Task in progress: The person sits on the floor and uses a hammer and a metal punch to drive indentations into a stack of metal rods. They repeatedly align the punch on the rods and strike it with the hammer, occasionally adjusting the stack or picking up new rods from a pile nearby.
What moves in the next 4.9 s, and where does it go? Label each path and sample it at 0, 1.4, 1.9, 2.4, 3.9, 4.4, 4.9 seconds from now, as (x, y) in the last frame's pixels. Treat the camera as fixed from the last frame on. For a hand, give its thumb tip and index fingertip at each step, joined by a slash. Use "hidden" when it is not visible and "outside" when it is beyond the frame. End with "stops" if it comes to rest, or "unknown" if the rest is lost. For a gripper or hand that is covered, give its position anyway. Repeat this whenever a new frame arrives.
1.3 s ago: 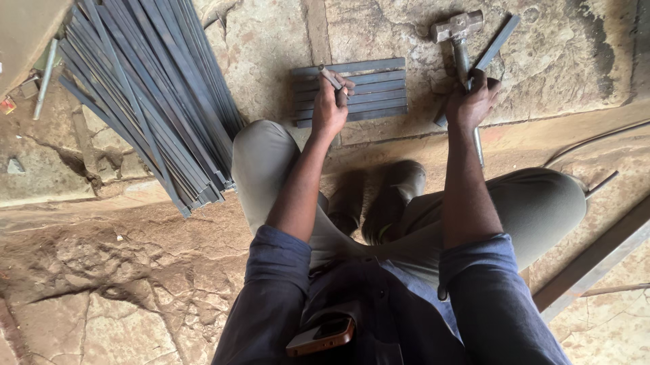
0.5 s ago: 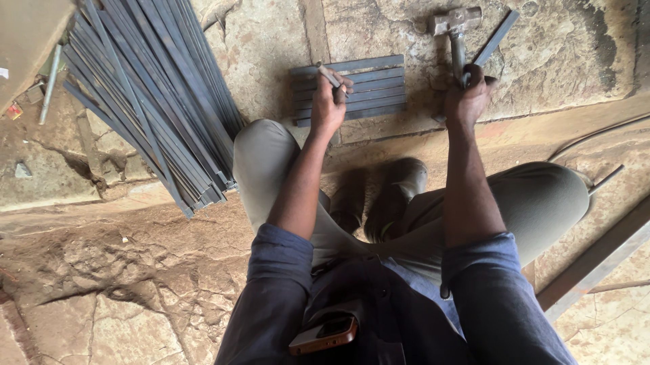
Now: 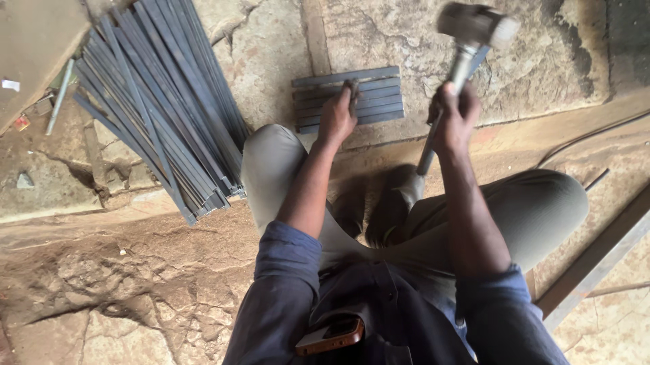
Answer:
steel-handled hammer: (458, 75) (377, 176) (371, 170) (373, 164) (373, 168) (392, 156) (421, 102)
metal punch: (352, 89) (305, 101) (307, 105) (314, 99) (317, 98) (340, 96) (350, 101)
left hand: (353, 99)/(355, 85) (317, 100)/(310, 97) (320, 102)/(313, 100) (329, 100)/(322, 95) (332, 101)/(325, 95) (351, 98)/(346, 97) (354, 101)/(352, 94)
right hand: (445, 84)/(442, 90) (360, 177)/(365, 180) (355, 172)/(362, 176) (359, 167)/(364, 172) (357, 170)/(363, 175) (382, 158)/(389, 161) (401, 120)/(413, 114)

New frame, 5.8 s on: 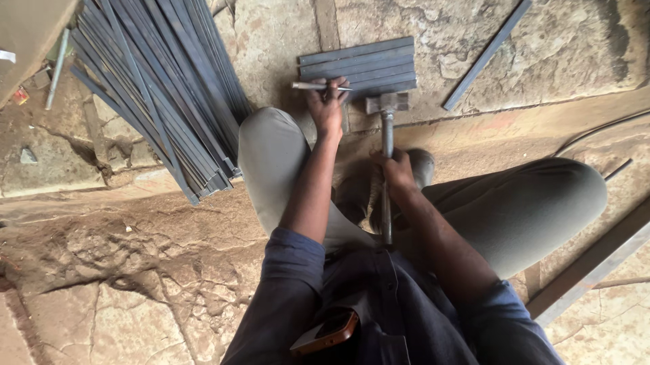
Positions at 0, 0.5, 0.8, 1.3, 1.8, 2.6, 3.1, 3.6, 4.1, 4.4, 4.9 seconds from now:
steel-handled hammer: (388, 146) (394, 147) (395, 147) (401, 135) (609, 112) (473, 117) (633, 124) (478, 53) (504, 57) stops
metal punch: (319, 87) (326, 84) (326, 85) (334, 79) (360, 82) (347, 78) (365, 81) (320, 78) (294, 89) (295, 84) (216, 155)
short flat metal strip: (363, 93) (363, 93) (363, 93) (363, 93) (363, 93) (363, 93) (363, 93) (363, 93) (363, 93) (383, 98) hidden
left hand: (333, 84)/(326, 81) (341, 84)/(333, 80) (341, 84)/(332, 80) (347, 80)/(342, 76) (360, 90)/(362, 82) (358, 82)/(355, 78) (372, 86)/(369, 76) (338, 78)/(334, 77) (314, 99)/(295, 96) (319, 92)/(304, 87) (287, 166)/(249, 155)
right hand: (372, 153)/(375, 159) (380, 154)/(381, 155) (380, 154)/(381, 155) (398, 142)/(396, 148) (632, 150)/(566, 94) (465, 141)/(444, 121) (630, 111)/(605, 33) (462, 64)/(472, 63) (440, 77)/(438, 72) (431, 83)/(432, 75) (639, 151)/outside

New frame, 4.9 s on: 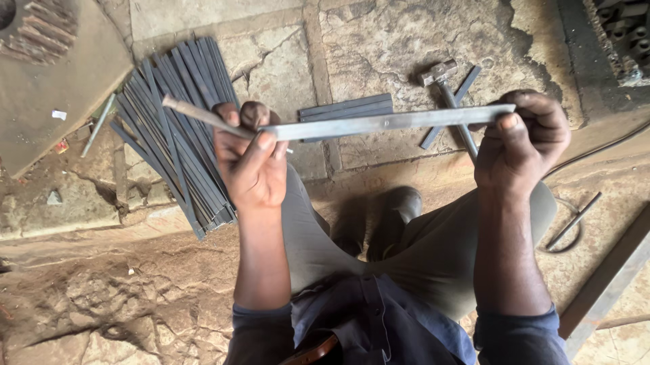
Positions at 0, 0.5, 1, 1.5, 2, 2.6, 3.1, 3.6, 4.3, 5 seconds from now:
metal punch: (218, 122) (241, 119) (287, 131) (286, 126) (316, 110) (407, 129) (358, 83) (376, 63) (368, 75) (370, 75)
short flat metal strip: (386, 122) (379, 114) (351, 134) (346, 123) (371, 118) stops
left hand: (268, 134)/(241, 123) (281, 113)/(266, 115) (303, 138)/(292, 136) (305, 136)/(292, 134) (324, 113)/(316, 121) (419, 139)/(400, 135) (366, 92)/(366, 93) (384, 63)/(372, 59) (378, 75)/(370, 72) (380, 75)/(372, 72)
right hand: (509, 116)/(520, 102) (469, 90)/(474, 86) (394, 136)/(398, 126) (391, 131)/(396, 112) (404, 124)/(418, 94) (559, 43)/(574, 23) (498, 64)/(499, 49) (472, 117)/(487, 102) (446, 130)/(482, 110) (446, 131)/(481, 114)

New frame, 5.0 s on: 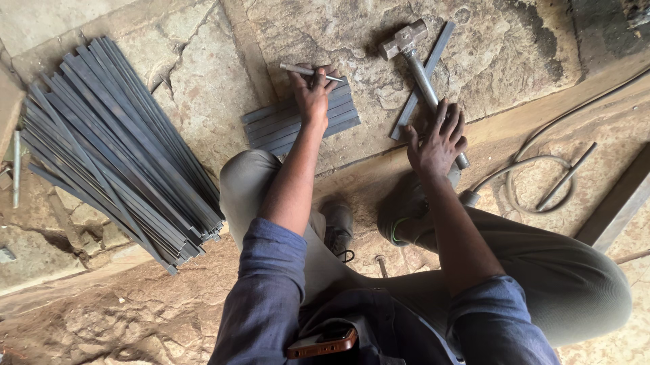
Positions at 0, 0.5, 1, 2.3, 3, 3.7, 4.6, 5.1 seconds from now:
metal punch: (309, 72) (311, 72) (331, 65) (321, 68) hidden hidden (311, 73) (311, 70)
left hand: (320, 70)/(311, 67) (321, 71)/(311, 67) (340, 70)/(335, 63) (334, 71)/(324, 59) (333, 72)/(325, 70) unknown
right hand: (408, 128)/(448, 102) (408, 128)/(447, 103) (408, 129)/(447, 103) (374, 351)/(320, 329) (371, 322)/(322, 313) (371, 348)/(322, 330) (421, 139)/(451, 113) (409, 145)/(449, 112)

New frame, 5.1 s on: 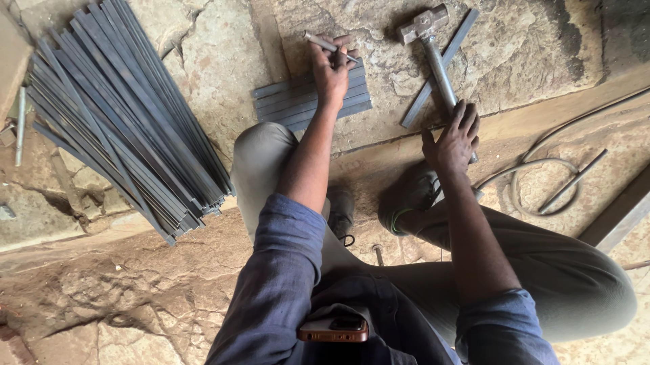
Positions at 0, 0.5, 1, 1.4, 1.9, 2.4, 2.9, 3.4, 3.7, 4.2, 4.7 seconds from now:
steel-handled hammer: (439, 69) (439, 69) (439, 69) (435, 76) (459, 86) outside (454, 97) (432, 101) stops
metal punch: (330, 47) (330, 49) (334, 48) (356, 48) (368, 51) (368, 57) (350, 51) (322, 50) (327, 55) stops
left hand: (340, 48)/(333, 40) (342, 50)/(333, 42) (344, 50)/(338, 41) (362, 52)/(362, 44) (368, 62)/(366, 46) (369, 67)/(370, 54) (355, 51)/(355, 46) (330, 48)/(325, 42) (337, 55)/(330, 48) stops
right hand: (423, 132)/(468, 102) (421, 135)/(468, 103) (422, 134)/(467, 105) (440, 130)/(454, 114) (444, 123)/(436, 134) (631, 163)/(560, 129) (429, 118)/(436, 135) (418, 128)/(431, 141) stops

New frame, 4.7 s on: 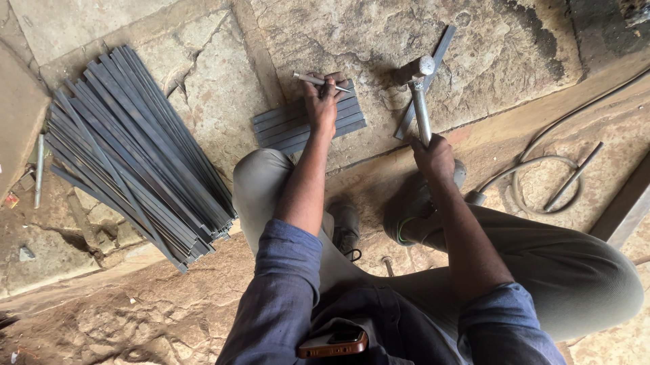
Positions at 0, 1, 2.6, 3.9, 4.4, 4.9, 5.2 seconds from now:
steel-handled hammer: (421, 112) (427, 114) (411, 128) hidden hidden hidden hidden
metal punch: (319, 82) (343, 76) (296, 106) hidden hidden hidden hidden
left hand: (329, 81)/(323, 77) (354, 81)/(351, 81) (292, 91)/(294, 84) (290, 89)/(282, 82) (263, 147)/(252, 139) (269, 149)/(257, 142) (286, 116)/(273, 109)
right hand: (409, 138)/(424, 147) (424, 122)/(420, 140) (405, 135)/(414, 151) (318, 85)/(316, 82) unknown

